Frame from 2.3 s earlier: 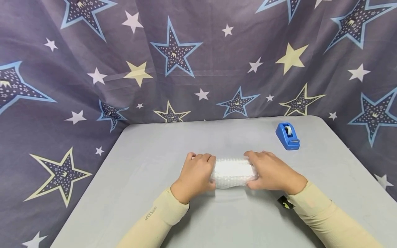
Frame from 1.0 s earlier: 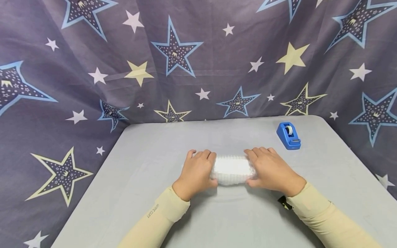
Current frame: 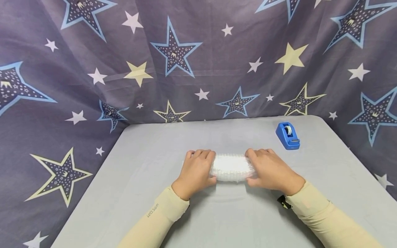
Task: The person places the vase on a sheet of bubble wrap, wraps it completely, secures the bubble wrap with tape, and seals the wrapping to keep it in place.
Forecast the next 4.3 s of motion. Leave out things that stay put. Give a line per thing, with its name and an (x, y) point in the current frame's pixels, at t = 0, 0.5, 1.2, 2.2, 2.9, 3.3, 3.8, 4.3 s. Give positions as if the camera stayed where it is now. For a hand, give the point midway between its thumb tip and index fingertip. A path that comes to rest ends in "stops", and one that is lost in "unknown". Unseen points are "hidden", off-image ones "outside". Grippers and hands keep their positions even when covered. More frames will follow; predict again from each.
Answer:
white vase in bubble wrap: (231, 167) (231, 167) (231, 165) (232, 163) (232, 160) stops
left hand: (208, 166) (208, 165) (208, 163) (209, 162) (209, 160) stops
right hand: (242, 168) (242, 168) (240, 165) (241, 164) (241, 159) (241, 158) stops

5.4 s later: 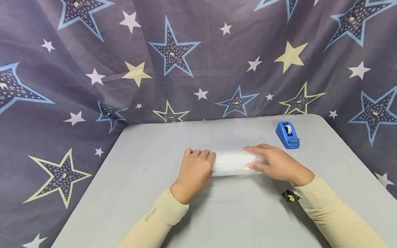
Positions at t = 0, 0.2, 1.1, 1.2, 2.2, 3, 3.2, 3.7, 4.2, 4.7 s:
left hand: (205, 164) (205, 164) (208, 155) (207, 155) (207, 156) stops
right hand: (242, 156) (242, 155) (243, 152) (243, 152) (243, 150) (249, 147) (261, 138) (288, 137) stops

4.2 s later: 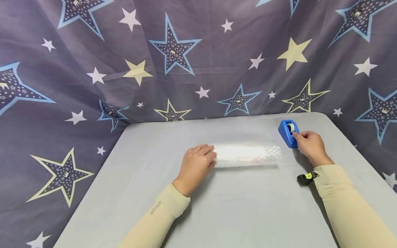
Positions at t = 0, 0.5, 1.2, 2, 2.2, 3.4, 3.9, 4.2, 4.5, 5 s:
strip of clear tape: hidden hidden hidden (294, 139) (294, 140) (294, 145) (302, 135) (269, 132) (244, 144) (235, 156)
right hand: (290, 135) (291, 134) (291, 135) (292, 136) (293, 138) (292, 143) (295, 135) (264, 131) (240, 142) (230, 156)

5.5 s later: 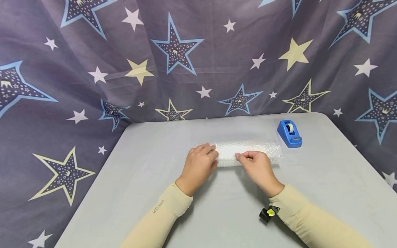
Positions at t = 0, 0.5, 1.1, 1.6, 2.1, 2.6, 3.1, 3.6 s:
left hand: (211, 158) (211, 159) (211, 159) (211, 159) (212, 156) (210, 143) (211, 144) (211, 155)
right hand: (231, 157) (232, 158) (235, 162) (234, 167) (234, 175) (233, 170) (238, 159) (238, 155)

